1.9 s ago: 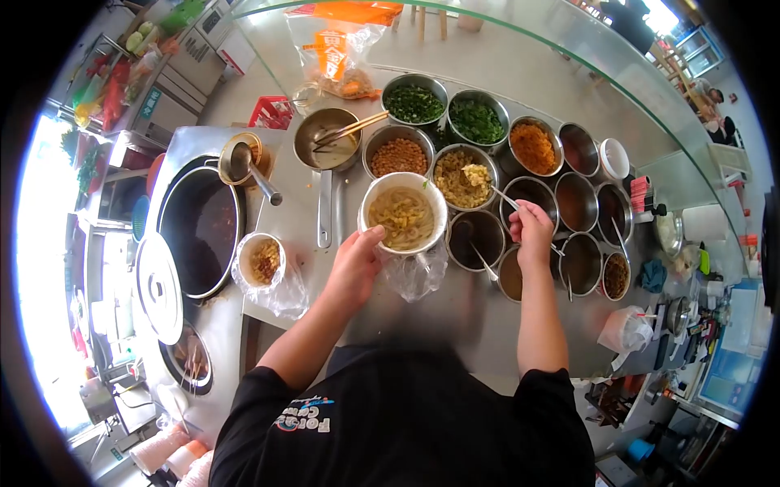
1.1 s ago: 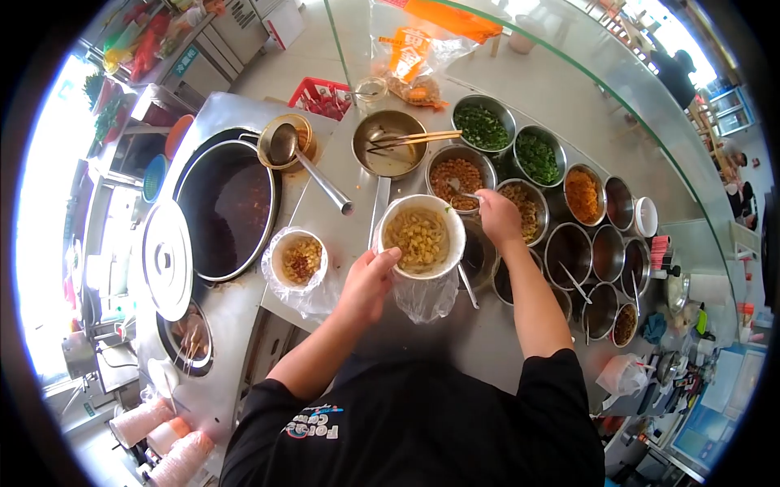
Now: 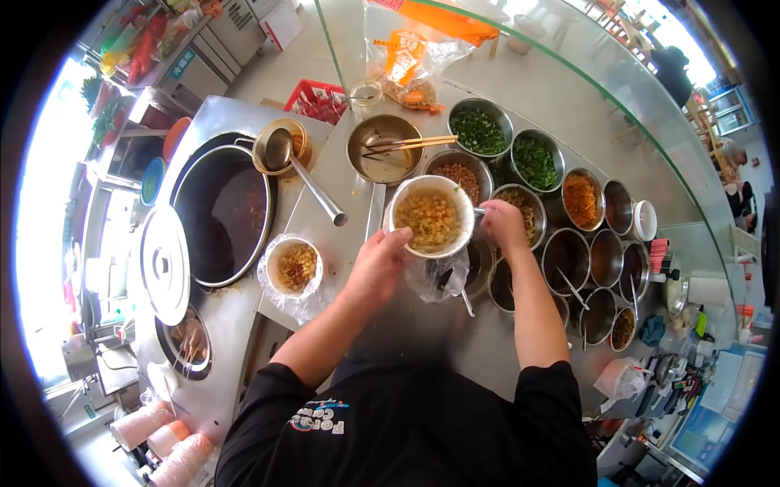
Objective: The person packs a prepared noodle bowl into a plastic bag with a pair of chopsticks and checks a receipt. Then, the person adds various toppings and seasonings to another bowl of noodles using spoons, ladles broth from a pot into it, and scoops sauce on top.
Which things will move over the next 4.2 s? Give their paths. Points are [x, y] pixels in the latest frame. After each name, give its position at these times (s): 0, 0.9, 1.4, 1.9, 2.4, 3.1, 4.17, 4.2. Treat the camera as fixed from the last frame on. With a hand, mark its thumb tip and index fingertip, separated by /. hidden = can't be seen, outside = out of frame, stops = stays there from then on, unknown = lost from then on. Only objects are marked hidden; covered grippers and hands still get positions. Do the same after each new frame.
white noodle bowl lined with a plastic bag: [430, 218] [455, 191] [471, 180] [501, 182] [497, 182] [517, 185] [449, 294] [432, 307]
small metal topping spoon: [479, 211] [490, 148] [524, 154] [542, 179] [543, 184] [571, 180] [558, 187] [558, 187]
left hand: [405, 229]/[414, 229] [430, 200]/[437, 200] [451, 187]/[458, 188] [480, 187]/[485, 188] [477, 187]/[480, 187] [496, 192]/[500, 191] [408, 320]/[411, 270] [387, 335]/[391, 284]
right hand: [487, 211]/[481, 208] [506, 147]/[501, 146] [555, 173]/[547, 166] [555, 182]/[550, 179] [562, 193]/[556, 188] [596, 225]/[599, 211] [564, 247]/[556, 246] [552, 246]/[544, 245]

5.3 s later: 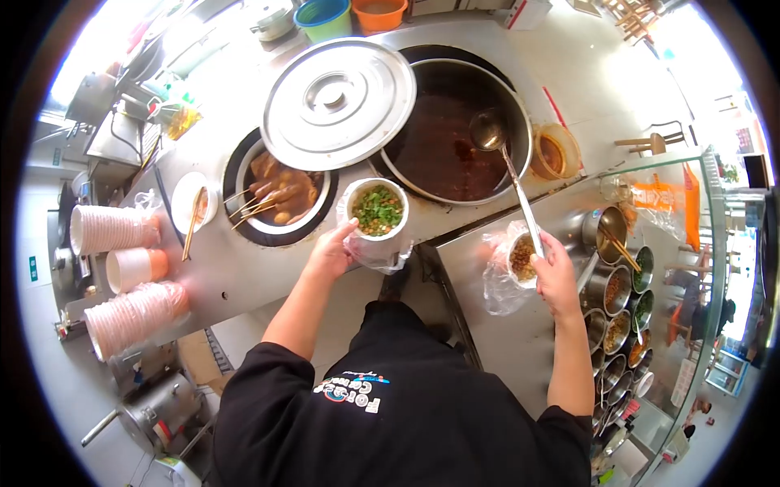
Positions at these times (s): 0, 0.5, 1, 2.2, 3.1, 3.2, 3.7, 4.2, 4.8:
white noodle bowl lined with a plastic bag: [375, 212] [374, 211] [376, 210] [437, 175] [403, 176] [397, 175] [401, 173] [442, 171] [445, 173]
long steel broth ladle: [512, 178] [489, 183] [494, 179] [509, 224] [493, 176] [483, 180] [510, 207] [510, 217] [527, 219]
left hand: [355, 223]/[356, 223] [341, 230]/[342, 227] [357, 223]/[360, 220] [418, 180]/[416, 176] [376, 187]/[370, 176] [371, 189]/[368, 178] [376, 188]/[374, 180] [417, 179]/[416, 172] [418, 184]/[419, 176]
right hand: [536, 257]/[538, 235] [513, 245]/[515, 224] [517, 236]/[519, 212] [557, 361]/[558, 331] [513, 241]/[517, 218] [506, 235]/[508, 215] [557, 295]/[549, 272] [556, 355]/[558, 324] [554, 359]/[567, 335]

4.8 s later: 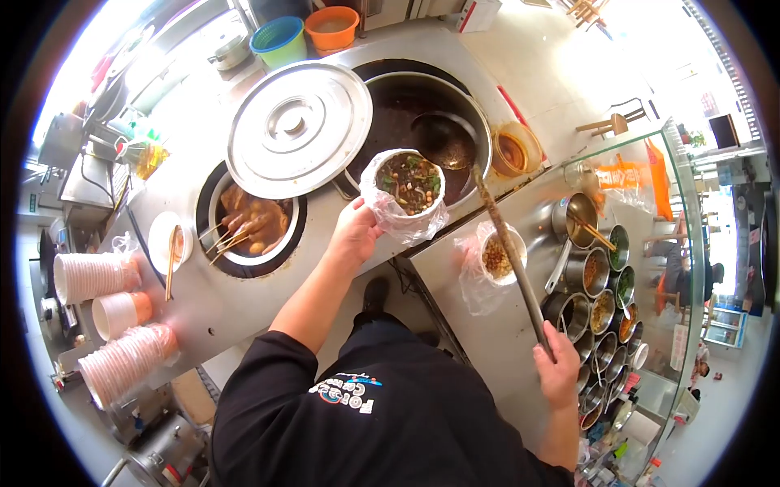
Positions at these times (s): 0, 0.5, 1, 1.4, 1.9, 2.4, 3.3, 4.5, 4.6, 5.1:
white noodle bowl lined with a plastic bag: [408, 186] [424, 190] [511, 242] [587, 336] [625, 386] [627, 389] stops
long steel broth ladle: [494, 219] [553, 203] stops
long metal sauce spoon: hidden hidden [612, 393] [612, 393] [613, 400] [624, 392] [614, 398] [638, 417] [634, 419] [622, 405]
left hand: [383, 200]/[383, 192] [396, 202]/[397, 194] [482, 250]/[489, 246] [581, 341]/[580, 332] [625, 390]/[621, 379] [629, 390]/[624, 379] [630, 388]/[627, 383] stops
right hand: [540, 348]/[548, 324] [586, 252]/[579, 244] outside outside [607, 411]/[613, 411] [620, 402]/[622, 399] [614, 412]/[613, 409] [631, 435]/[632, 430] [628, 437]/[629, 433] [618, 416]/[619, 413]

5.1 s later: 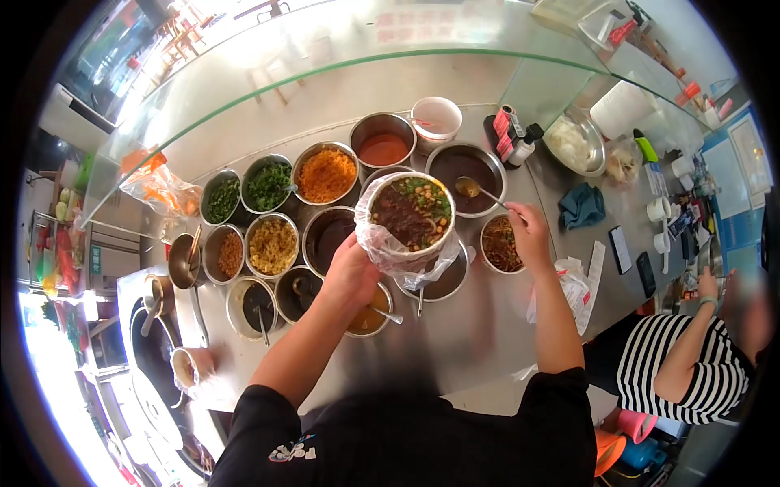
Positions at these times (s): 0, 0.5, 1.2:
long metal sauce spoon: [490, 196] [486, 207] [511, 181]
right hand: [512, 211]/[510, 205] [521, 206]/[517, 209] [553, 191]/[545, 190]

